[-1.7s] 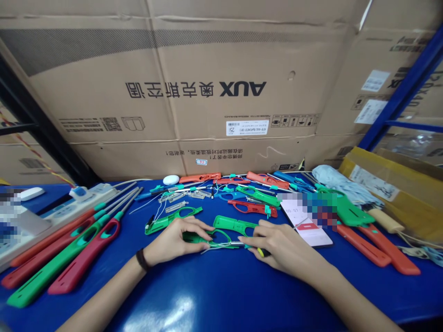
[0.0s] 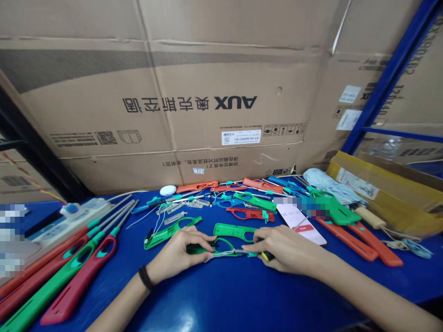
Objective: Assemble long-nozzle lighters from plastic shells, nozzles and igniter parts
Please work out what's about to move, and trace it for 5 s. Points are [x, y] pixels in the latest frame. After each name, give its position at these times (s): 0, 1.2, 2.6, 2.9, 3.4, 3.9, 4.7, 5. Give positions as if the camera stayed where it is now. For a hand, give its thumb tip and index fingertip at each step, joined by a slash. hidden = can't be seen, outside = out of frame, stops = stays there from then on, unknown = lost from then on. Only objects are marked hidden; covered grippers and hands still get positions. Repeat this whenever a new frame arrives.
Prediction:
green lighter shell half: [216, 247] [226, 242] [218, 247] [218, 247] [216, 248] [216, 248] [220, 250] [219, 249]
metal nozzle with teal collar: [252, 254] [246, 247] [240, 248] hidden hidden hidden hidden [252, 247]
small black screwdriver with yellow cap: [266, 257] [262, 248] [257, 252] [255, 252] [257, 254] [257, 255] [251, 242] [238, 224]
left hand: [213, 256]/[214, 255] [235, 246]/[237, 245] [230, 251]/[236, 243] [230, 251]/[236, 244] [230, 252]/[234, 248] [230, 251]/[233, 247] [230, 252]/[236, 250] [219, 236]/[223, 233]
right hand: [264, 256]/[243, 252] [248, 247]/[238, 244] [247, 249]/[235, 247] [248, 247]/[237, 247] [252, 249]/[241, 250] [253, 251]/[241, 251] [247, 246]/[238, 246] [233, 224]/[221, 226]

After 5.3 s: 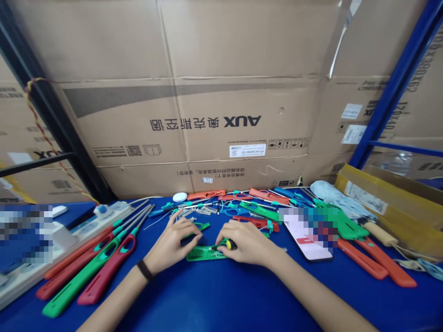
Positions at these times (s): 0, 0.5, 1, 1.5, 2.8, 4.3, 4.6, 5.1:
metal nozzle with teal collar: [264, 252] [278, 251] stops
clear lighter fuel tank: [185, 223] [185, 223] [186, 224] [188, 223] [200, 244] stops
left hand: [201, 236]/[202, 239] [179, 223]/[178, 224] [185, 224]/[182, 224] [189, 230]/[186, 226] [199, 248]/[202, 246] stops
right hand: [221, 249]/[218, 247] [218, 258]/[220, 255] [219, 253]/[220, 253] [221, 253]/[214, 253] [221, 244]/[220, 246] stops

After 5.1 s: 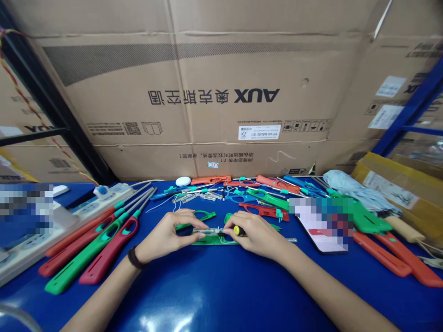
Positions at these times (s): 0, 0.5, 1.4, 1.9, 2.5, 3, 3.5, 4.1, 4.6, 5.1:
small black screwdriver with yellow cap: [238, 231] [237, 232] [237, 235] [236, 234] [232, 235] [234, 238] [233, 238] [233, 241] [229, 245] [227, 244]
left hand: [205, 235]/[210, 232] [207, 236]/[210, 232] [208, 239]/[214, 235] [206, 236]/[211, 233] [206, 235]/[210, 234] [204, 243]/[206, 237] [211, 247]/[214, 235] [208, 232]/[209, 224] [207, 233]/[211, 229] [207, 232]/[213, 223]
right hand: [227, 231]/[227, 234] [227, 232]/[226, 235] [234, 235]/[230, 240] [231, 233]/[227, 237] [224, 234]/[222, 236] [224, 237]/[224, 240] [222, 246]/[217, 235] [227, 239]/[216, 237] [222, 244]/[216, 244] [222, 247]/[217, 246]

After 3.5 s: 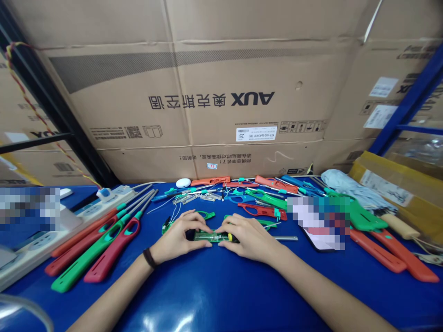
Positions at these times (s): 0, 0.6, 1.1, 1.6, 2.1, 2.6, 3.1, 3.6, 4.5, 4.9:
green lighter shell half: [215, 238] [215, 237] [212, 238] [211, 238] [227, 237] [212, 238] [211, 240] [210, 239] [228, 236] [224, 237]
metal nozzle with teal collar: [285, 238] [288, 242] [283, 238] [282, 236] [267, 237] [287, 238] [278, 233] [278, 235] [300, 235] [291, 235]
small black screwdriver with yellow cap: [231, 237] [231, 240] [227, 244] [226, 244] [256, 214] [224, 241] [219, 242] [216, 247] [250, 221] [235, 234]
clear lighter fuel tank: [206, 236] [210, 236] [208, 236] [207, 238] [213, 237] [205, 238] [205, 240] [205, 240] [221, 235] [219, 237]
left hand: [210, 246]/[213, 234] [207, 232]/[209, 224] [207, 233]/[211, 228] [206, 232]/[213, 223] [211, 233]/[215, 223] [205, 250]/[206, 236] [205, 244]/[208, 236] [206, 245]/[207, 238] [212, 256]/[225, 241] [211, 256]/[224, 243]
right hand: [221, 245]/[216, 235] [226, 238]/[215, 237] [221, 244]/[215, 243] [221, 246]/[216, 245] [245, 205]/[233, 199] [217, 240]/[207, 232] [217, 243]/[206, 238] [215, 245]/[208, 245] [241, 217]/[232, 220] [226, 237]/[224, 236]

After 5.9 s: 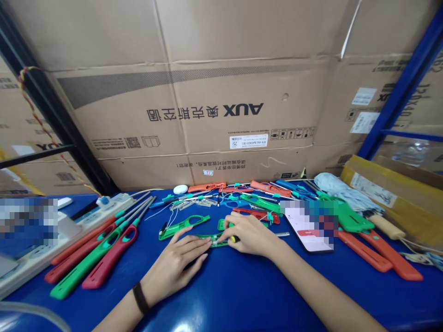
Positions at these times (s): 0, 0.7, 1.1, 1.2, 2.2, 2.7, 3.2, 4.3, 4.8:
green lighter shell half: [218, 241] [219, 241] [223, 239] [223, 239] [230, 240] [222, 240] stops
metal nozzle with teal collar: [281, 234] [281, 234] [257, 237] [257, 237] [287, 231] stops
small black screwdriver with yellow cap: [234, 239] [233, 235] [248, 215] [249, 214] [241, 223] [250, 209] [241, 214] [229, 214] [229, 214]
teal lighter trigger: [169, 198] [169, 198] [169, 198] [169, 198] [169, 198] [169, 198] hidden [165, 193] [215, 210]
left hand: [204, 258]/[217, 246] [202, 257]/[217, 246] [200, 256]/[215, 245] [201, 256]/[214, 245] [224, 247]/[233, 243] [212, 221]/[215, 218] [190, 194]/[193, 196] [167, 190]/[165, 187] [210, 205]/[209, 211]
right hand: [229, 239]/[220, 243] [229, 235]/[219, 238] [241, 207]/[232, 210] [241, 207]/[232, 210] [235, 220]/[228, 224] [243, 204]/[237, 206] [241, 220]/[233, 215] [244, 216]/[227, 204] [225, 221]/[221, 206]

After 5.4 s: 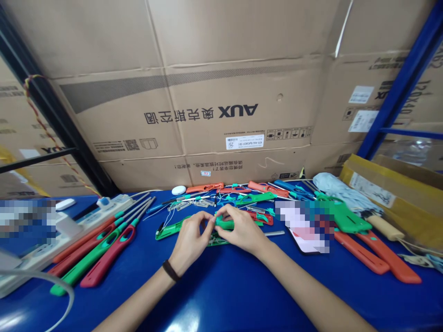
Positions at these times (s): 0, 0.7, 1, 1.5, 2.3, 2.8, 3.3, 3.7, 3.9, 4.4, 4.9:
teal lighter trigger: [224, 223] [222, 231] [221, 232] [222, 231] [218, 231] [217, 232] [217, 232] [217, 233] [218, 233] [221, 231] [221, 231]
left hand: [215, 220]/[215, 225] [216, 246]/[215, 236] [216, 244]/[216, 237] [216, 244]/[222, 242] [216, 246]/[221, 245] [217, 247]/[223, 246] [216, 247]/[222, 246] [214, 245]/[222, 244] stops
right hand: [219, 228]/[217, 218] [231, 233]/[213, 226] [227, 239]/[213, 228] [225, 238]/[218, 229] [223, 238]/[212, 228] [223, 239]/[211, 228] [224, 239]/[212, 228] [224, 239]/[211, 229] [225, 239]/[212, 229] [226, 237]/[227, 235] [234, 236]/[231, 240]

